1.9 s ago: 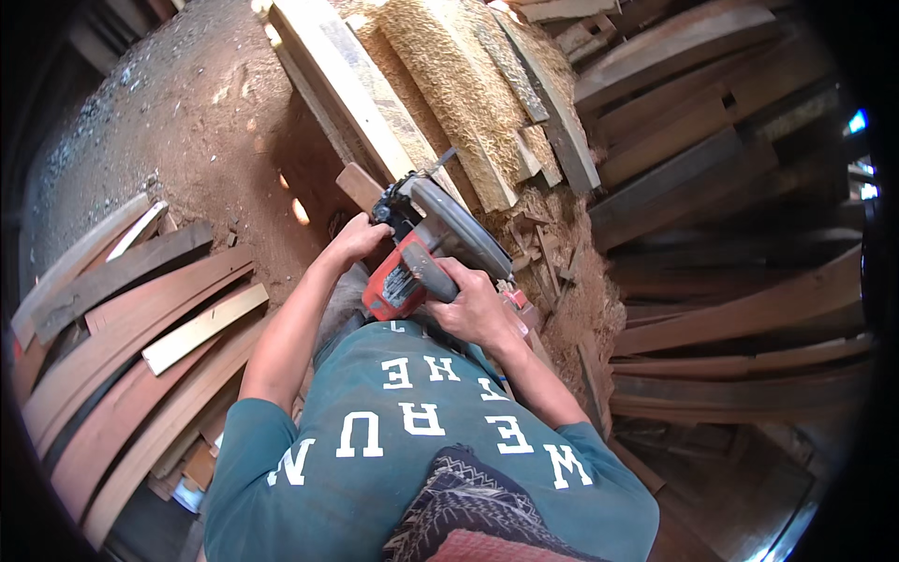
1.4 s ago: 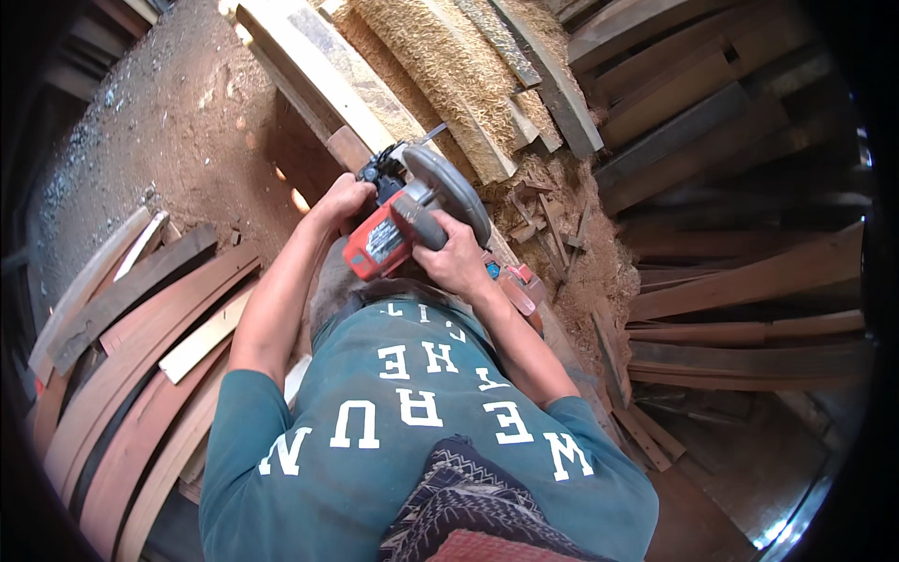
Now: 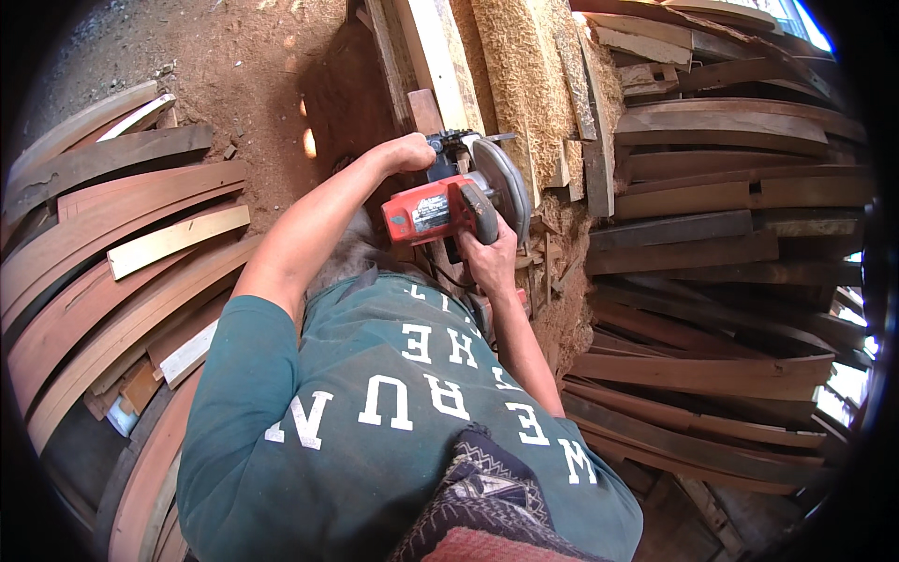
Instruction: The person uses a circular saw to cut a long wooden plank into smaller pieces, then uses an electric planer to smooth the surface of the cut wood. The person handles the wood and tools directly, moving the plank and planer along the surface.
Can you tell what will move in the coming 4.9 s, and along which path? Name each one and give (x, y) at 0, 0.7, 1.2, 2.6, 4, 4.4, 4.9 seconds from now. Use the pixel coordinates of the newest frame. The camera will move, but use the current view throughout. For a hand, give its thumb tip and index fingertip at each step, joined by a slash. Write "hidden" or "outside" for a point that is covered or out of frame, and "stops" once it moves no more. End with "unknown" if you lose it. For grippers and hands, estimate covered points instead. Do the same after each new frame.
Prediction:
left hand: (429, 163)/(419, 170) (426, 160)/(421, 143) (441, 152)/(427, 139) (436, 153)/(416, 150) (414, 151)/(403, 164) (414, 148)/(404, 161) (414, 146)/(401, 157)

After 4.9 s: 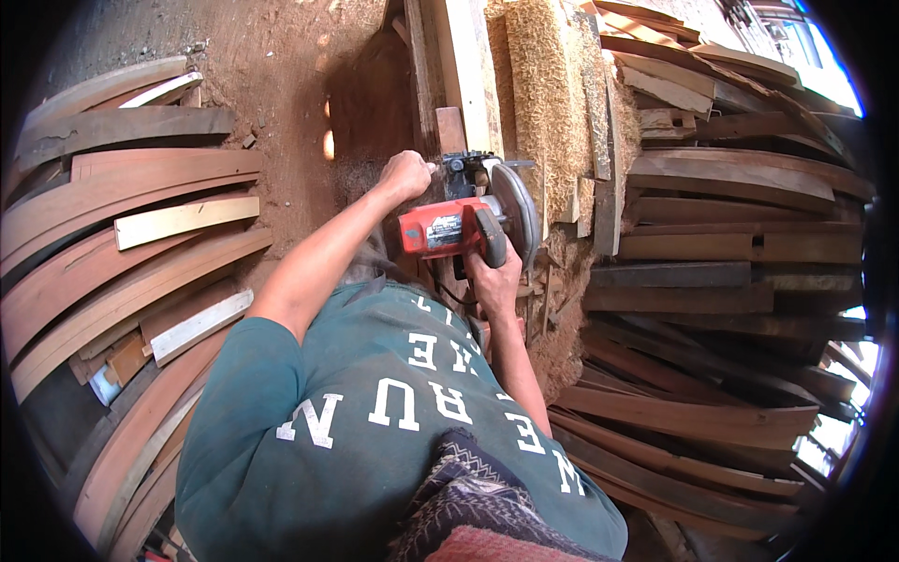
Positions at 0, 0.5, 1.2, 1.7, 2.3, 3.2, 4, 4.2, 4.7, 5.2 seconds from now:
red circular saw: (464, 211) (462, 204) (457, 190) (451, 178) (446, 169) (438, 137) (435, 120) (435, 114) (434, 100) (435, 81)
left hand: (435, 166)/(421, 175) (450, 164)/(440, 151) (436, 153)/(439, 137) (408, 139)/(396, 149) (410, 128)/(398, 145) (409, 103)/(399, 119) (397, 87)/(390, 103) (399, 84)/(392, 99) (399, 70)/(392, 86) (395, 57)/(386, 70)
right hand: (471, 252)/(474, 241) (460, 240)/(466, 228) (453, 226)/(463, 212) (450, 212)/(458, 200) (447, 205)/(454, 195) unknown

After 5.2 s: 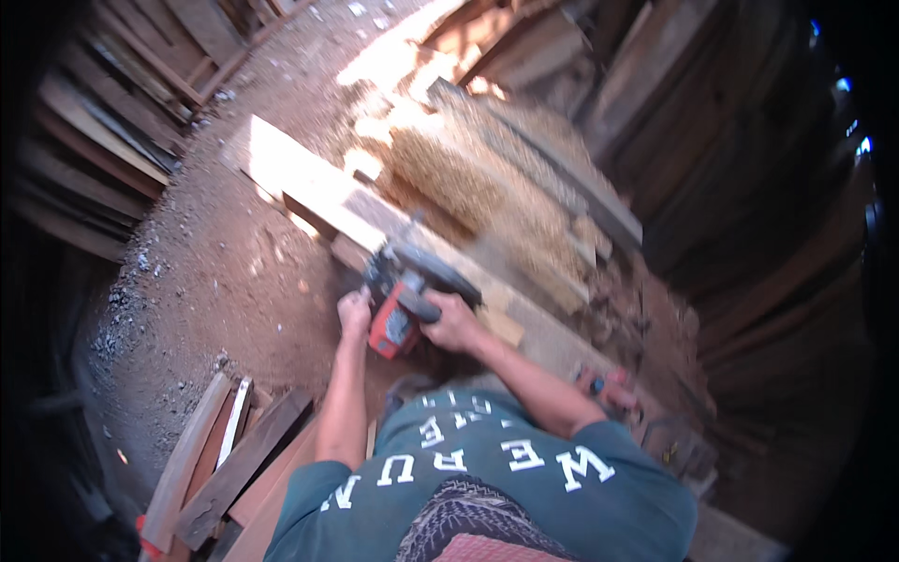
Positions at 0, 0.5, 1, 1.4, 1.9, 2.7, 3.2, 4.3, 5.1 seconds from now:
red circular saw: (407, 288) (390, 282) (383, 275) (373, 264) (365, 256) (346, 247) (335, 242) (318, 235) (305, 226)
left hand: (366, 288)/(371, 301) (348, 279)/(355, 289) (345, 274)/(350, 285) (339, 263)/(345, 276) (334, 255)/(339, 268) (316, 249)/(322, 259) (308, 246)/(313, 253) (288, 236)/(293, 242) (279, 230)/(285, 233)
right hand: (423, 321)/(418, 308) (401, 316)/(397, 299) (393, 305)/(386, 287) (381, 288)/(378, 277) (368, 278)/(365, 266) (346, 268)/(343, 254) (333, 260)/(331, 247) (310, 252)/(311, 241) (295, 240)/(295, 226)

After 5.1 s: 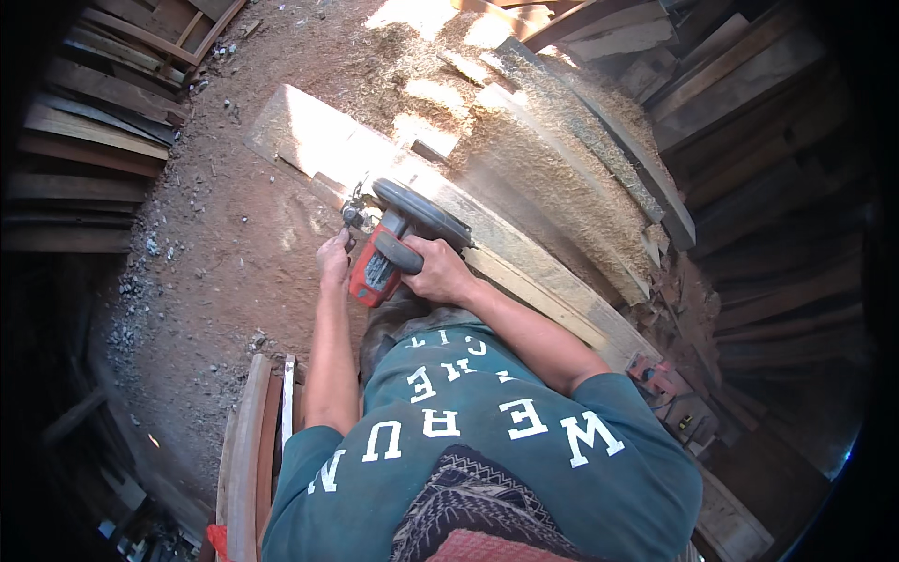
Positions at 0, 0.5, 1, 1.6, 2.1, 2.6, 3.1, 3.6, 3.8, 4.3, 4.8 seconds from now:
red circular saw: (391, 235) (376, 227) (361, 218) (345, 210) (302, 183) (468, 281) (580, 455) (541, 460) (548, 452) (548, 453) (540, 459)
long wooden plank: (464, 256) (464, 256) (464, 256) (464, 256) (464, 256) (464, 256) (484, 260) (532, 208) (583, 193) (602, 299) (531, 291)
left hand: (345, 229)/(350, 230) (331, 222)/(336, 224) (315, 212)/(323, 219) (302, 206)/(311, 211) (262, 185)/(274, 187) (366, 227)/(374, 234) (466, 217)/(445, 222) (523, 191)/(506, 163) (569, 190)/(557, 147) (564, 293)/(564, 289) (498, 294)/(541, 268)
right hand: (403, 273)/(398, 253) (386, 265)/(382, 245) (369, 255)/(366, 238) (349, 240)/(348, 224) (301, 213)/(301, 195) (460, 333)/(469, 305) (566, 480)/(573, 475) (534, 472)/(540, 466) (537, 466)/(543, 460) (540, 467)/(544, 463) (533, 471)/(539, 466)

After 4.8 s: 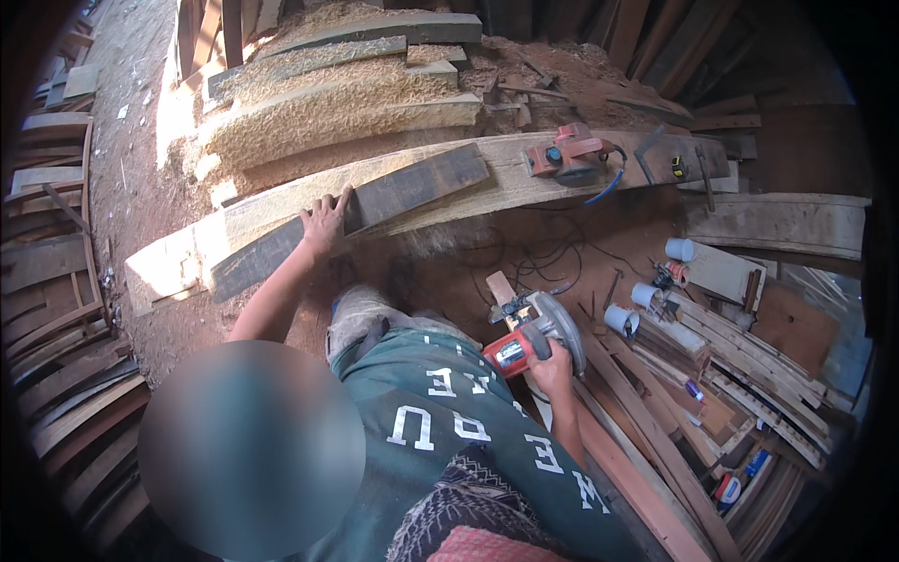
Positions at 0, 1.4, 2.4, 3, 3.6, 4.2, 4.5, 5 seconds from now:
red circular saw: (530, 337) (446, 241) (477, 201) (458, 207) (435, 216) (407, 217) (392, 220) (363, 229)
long wooden plank: (358, 211) (298, 234) (324, 225) (318, 228) (287, 238) stops
left hand: (339, 240)/(347, 187) (287, 247)/(283, 223) (312, 249)/(299, 212) (311, 252)/(298, 213) (397, 255)/(399, 257) (377, 253)/(388, 256) (362, 256)/(372, 257) (337, 264)/(350, 265)
right hand: (532, 355)/(538, 344) (493, 274)/(484, 254) (517, 216)/(508, 204) (496, 222)/(486, 210) (476, 230)/(458, 220) (444, 230)/(435, 220) (425, 235)/(414, 225) (391, 244)/(382, 234)

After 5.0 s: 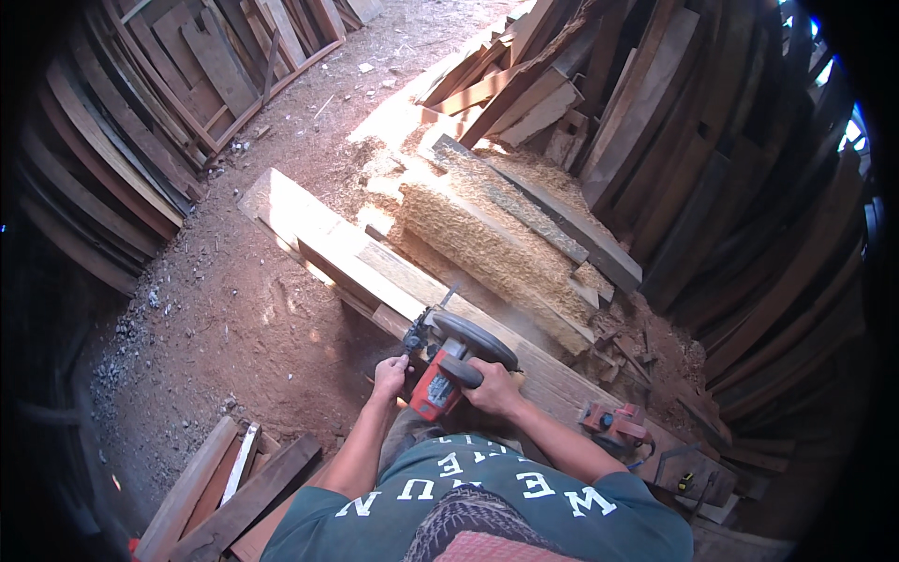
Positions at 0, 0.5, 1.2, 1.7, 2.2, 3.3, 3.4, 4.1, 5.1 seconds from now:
red circular saw: (449, 355) (429, 343) (405, 327) (389, 314) (373, 303) (336, 284) (335, 282) (317, 274) (279, 241)
left hand: (406, 354)/(411, 364) (387, 343)/(393, 352) (365, 326)/(373, 336) (353, 315)/(360, 324) (337, 304)/(344, 315) (306, 286)/(312, 292) (305, 285)/(310, 291) (289, 276)/(292, 280) (254, 243)/(261, 248)
right hand: (463, 385)/(463, 373) (439, 370)/(438, 358) (410, 350)/(410, 337) (391, 335)/(393, 322) (371, 322)/(371, 310) (330, 298)/(332, 284) (328, 298)/(330, 283) (307, 286)/(309, 271) (268, 250)/(271, 238)

